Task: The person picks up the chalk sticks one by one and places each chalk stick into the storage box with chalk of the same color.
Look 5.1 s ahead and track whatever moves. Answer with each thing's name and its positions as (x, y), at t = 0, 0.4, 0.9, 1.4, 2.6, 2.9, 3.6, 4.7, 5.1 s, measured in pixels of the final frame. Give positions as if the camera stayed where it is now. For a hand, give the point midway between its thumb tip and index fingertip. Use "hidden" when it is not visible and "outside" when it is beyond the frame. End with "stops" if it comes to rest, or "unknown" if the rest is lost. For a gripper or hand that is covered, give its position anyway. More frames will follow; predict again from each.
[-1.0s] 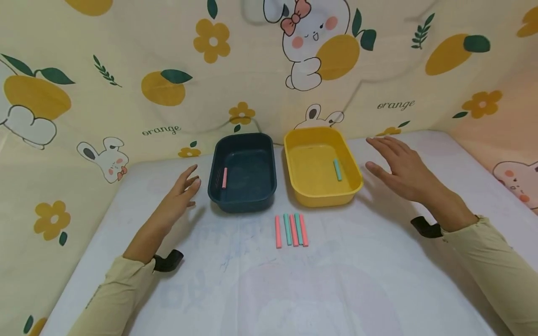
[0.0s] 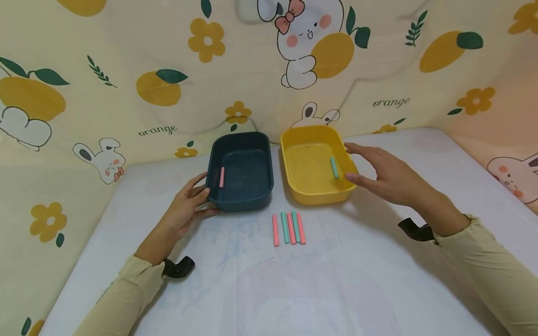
pink chalk stick: (301, 228) (301, 228) (301, 228) (301, 228) (301, 228) (302, 228) (299, 227) (278, 211) (270, 202)
right hand: (350, 162) (336, 176) (313, 208) (309, 228) (306, 230) (307, 230) (305, 228) (284, 212) (275, 203)

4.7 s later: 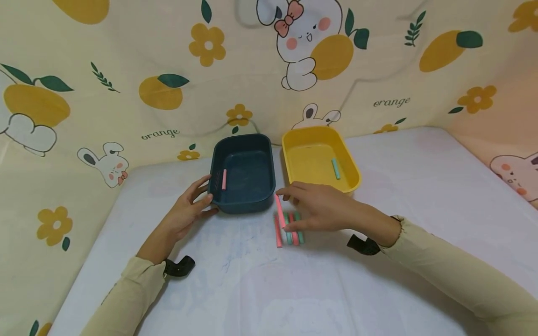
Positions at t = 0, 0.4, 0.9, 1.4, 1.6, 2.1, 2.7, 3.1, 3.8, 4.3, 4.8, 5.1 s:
pink chalk stick: (280, 212) (272, 203) (257, 193) (250, 191) (249, 189) (243, 185) (236, 183) (233, 180) stops
right hand: (286, 213) (276, 204) (261, 193) (256, 192) (255, 190) (248, 186) (241, 184) (237, 179) stops

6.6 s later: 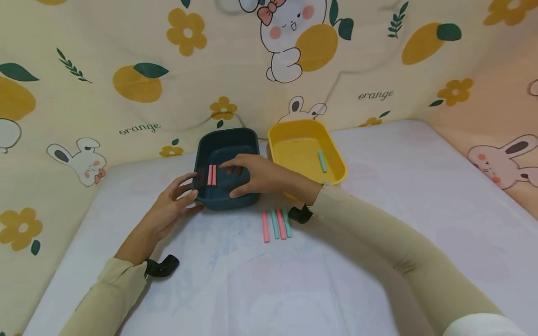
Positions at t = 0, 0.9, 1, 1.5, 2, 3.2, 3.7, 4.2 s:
right hand: (232, 182) (261, 209) (266, 214) (281, 226) (284, 226) (282, 224) (280, 221) (278, 220)

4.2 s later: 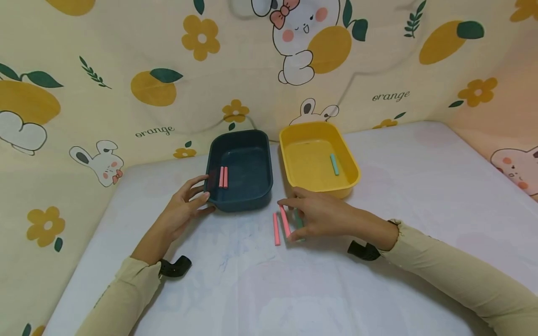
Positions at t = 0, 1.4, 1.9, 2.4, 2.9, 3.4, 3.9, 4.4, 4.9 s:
pink chalk stick: (285, 221) (281, 217) (277, 210) (275, 204) (264, 196) (257, 187) (248, 183) (240, 180) (230, 179)
right hand: (288, 224) (284, 219) (280, 211) (278, 204) (267, 197) (261, 188) (252, 182) (244, 179) (235, 179)

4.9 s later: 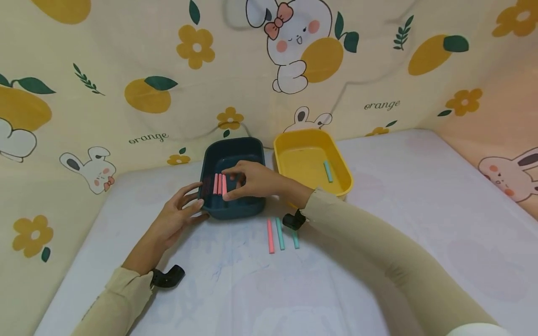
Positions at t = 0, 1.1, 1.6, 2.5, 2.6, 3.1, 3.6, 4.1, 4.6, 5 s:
right hand: (229, 185) (225, 179) (226, 183) (227, 182) (227, 182) (223, 180) (217, 178) (235, 189) (254, 214) (265, 226)

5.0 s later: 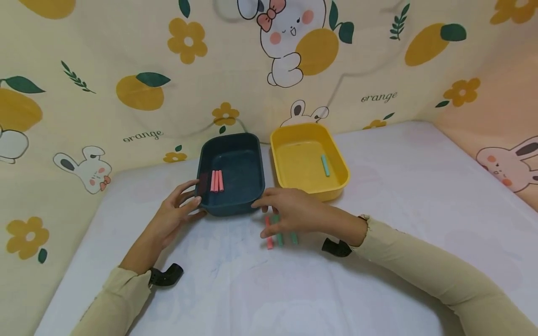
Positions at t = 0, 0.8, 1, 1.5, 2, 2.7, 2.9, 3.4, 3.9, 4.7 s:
pink chalk stick: (269, 233) (269, 233) (269, 233) (267, 233) (263, 231) (261, 227) (260, 227) (253, 218) (248, 204) (228, 186)
right hand: (262, 222) (273, 235) (273, 235) (271, 235) (267, 233) (265, 228) (264, 228) (256, 220) (251, 205) (232, 187)

